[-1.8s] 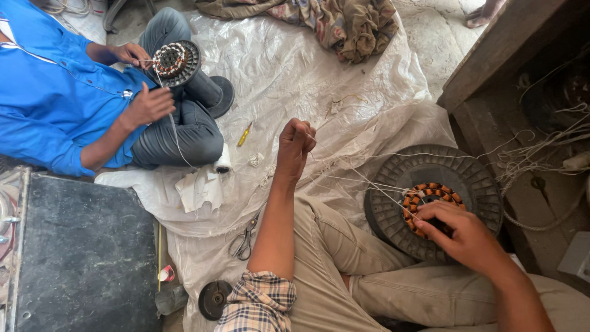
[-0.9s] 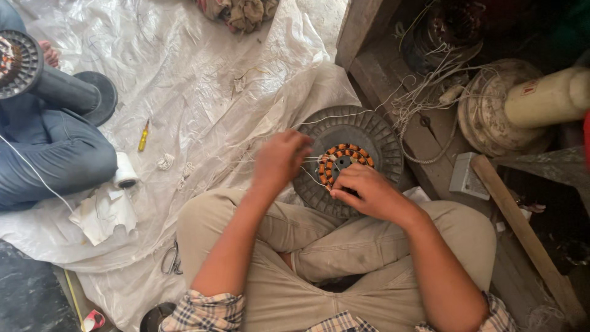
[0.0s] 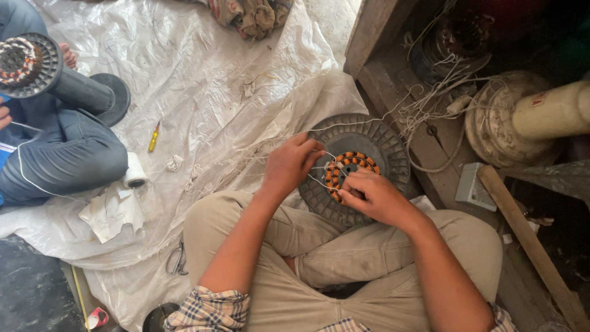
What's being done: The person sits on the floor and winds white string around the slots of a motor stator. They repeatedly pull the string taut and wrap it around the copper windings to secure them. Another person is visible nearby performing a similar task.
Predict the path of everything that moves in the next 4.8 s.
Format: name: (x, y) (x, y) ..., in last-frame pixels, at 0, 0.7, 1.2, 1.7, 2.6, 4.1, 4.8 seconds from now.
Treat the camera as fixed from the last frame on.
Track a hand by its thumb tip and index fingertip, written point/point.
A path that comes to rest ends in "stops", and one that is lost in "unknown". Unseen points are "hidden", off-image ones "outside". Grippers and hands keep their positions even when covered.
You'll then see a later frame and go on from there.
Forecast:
white string: (326, 162) (339, 171) (351, 171) (340, 168) (364, 200) (409, 126) hidden
left hand: (325, 154)/(320, 151) (332, 163)/(327, 152) (332, 167)/(325, 170) (214, 123)/(189, 114) (210, 119)/(197, 118) (218, 116)/(202, 111) (342, 176)/(344, 164)
right hand: (344, 195)/(353, 196) (360, 183)/(360, 186) (368, 185)/(365, 189) (394, 188)/(382, 195) (409, 209)/(406, 228) (400, 146)/(401, 122) (352, 178)/(355, 174)

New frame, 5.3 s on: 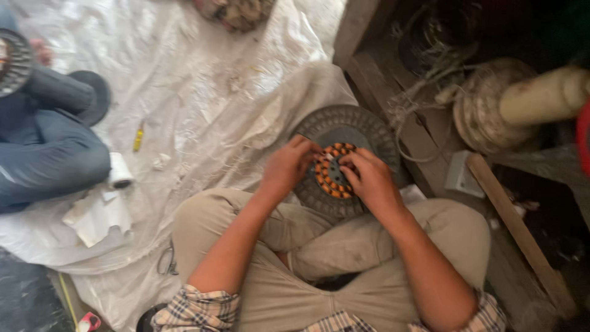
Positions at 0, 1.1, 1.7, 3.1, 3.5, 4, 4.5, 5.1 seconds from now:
left hand: (319, 157)/(319, 152) (329, 158)/(328, 152) (329, 156)/(327, 151) (328, 157)/(327, 151) (330, 156)/(327, 152) (327, 155)/(327, 146) (327, 148)/(326, 141) (332, 155)/(329, 143)
right hand: (345, 170)/(346, 163) (335, 155)/(343, 153) (335, 158)/(341, 156) (335, 156)/(342, 153) stops

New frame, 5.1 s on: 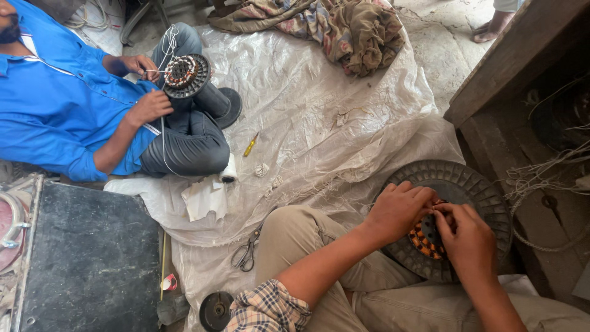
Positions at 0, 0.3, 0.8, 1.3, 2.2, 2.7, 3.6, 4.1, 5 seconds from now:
left hand: (432, 211)/(432, 198) (430, 208)/(432, 196) (428, 211)/(433, 202) (427, 207)/(434, 195) (425, 207)/(435, 194) (426, 206)/(434, 193) (425, 207)/(432, 195) (428, 208)/(435, 195) (428, 211)/(444, 193)
right hand: (437, 214)/(441, 208) (433, 216)/(439, 213) (435, 213)/(444, 213) (433, 213)/(439, 210) (434, 210)/(442, 211) (430, 212)/(437, 211) (433, 214)/(440, 205) (433, 213)/(443, 204) (442, 209)/(454, 200)

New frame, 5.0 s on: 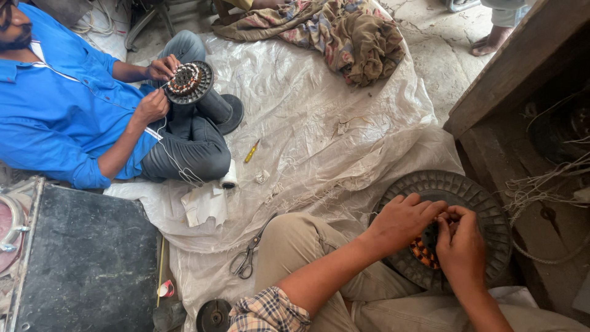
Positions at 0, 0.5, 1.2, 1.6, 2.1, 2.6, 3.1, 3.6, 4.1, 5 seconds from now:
left hand: (427, 220)/(443, 203) (426, 210)/(427, 198) (425, 214)/(425, 205) (429, 218)/(441, 206) (424, 207)/(422, 198) (423, 214)/(429, 200) (427, 219)/(436, 198) (434, 218)/(441, 206) (427, 208)/(431, 197) (427, 216)/(435, 200)
right hand: (441, 219)/(453, 210) (431, 224)/(443, 209) (446, 219)/(456, 209) (443, 224)/(453, 209) (431, 224)/(447, 210) (437, 228)/(448, 214) (435, 225)/(447, 209) (434, 232)/(451, 214) (440, 223)/(444, 220) (438, 219)/(443, 221)

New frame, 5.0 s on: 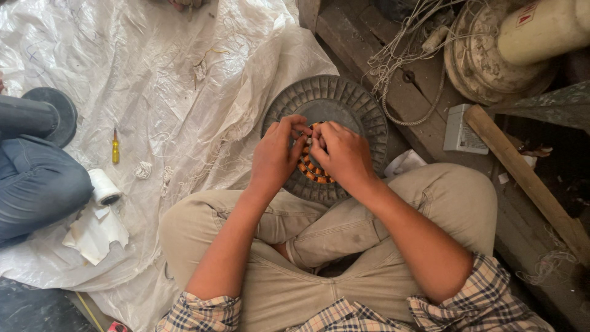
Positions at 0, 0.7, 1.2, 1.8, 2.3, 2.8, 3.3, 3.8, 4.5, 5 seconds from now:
right hand: (316, 136)/(321, 134) (316, 139)/(319, 134) (314, 137)/(317, 134) (315, 140)/(314, 127) (317, 139)/(318, 127) (318, 141)/(321, 123) (322, 134)/(323, 116) (315, 142)/(315, 124) (322, 142)/(322, 119) (321, 144)/(317, 128)

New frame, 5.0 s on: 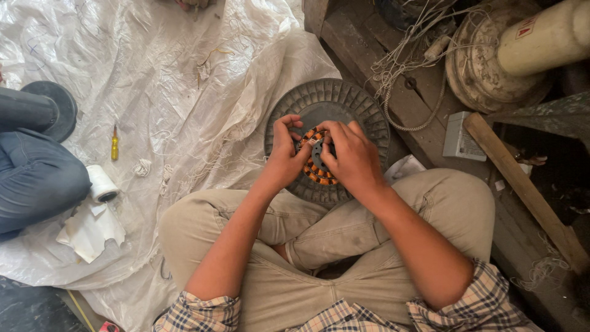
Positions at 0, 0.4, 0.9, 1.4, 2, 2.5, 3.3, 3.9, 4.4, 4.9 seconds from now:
left hand: (311, 144)/(297, 118) (311, 145)/(297, 118) (311, 145)/(297, 118) (311, 144)/(297, 118) (312, 145)/(298, 118) (309, 142)/(300, 122) (311, 138)/(308, 133) (306, 140)/(305, 137) (306, 141)/(310, 133) (310, 146)/(311, 139)
right hand: (325, 144)/(321, 128) (322, 141)/(318, 135) (319, 142)/(320, 135) (316, 145)/(317, 129) (327, 152)/(326, 138) (323, 144)/(323, 135) (321, 134)/(321, 129) (318, 145)/(323, 144) (316, 146)/(319, 139) (325, 146)/(326, 140)

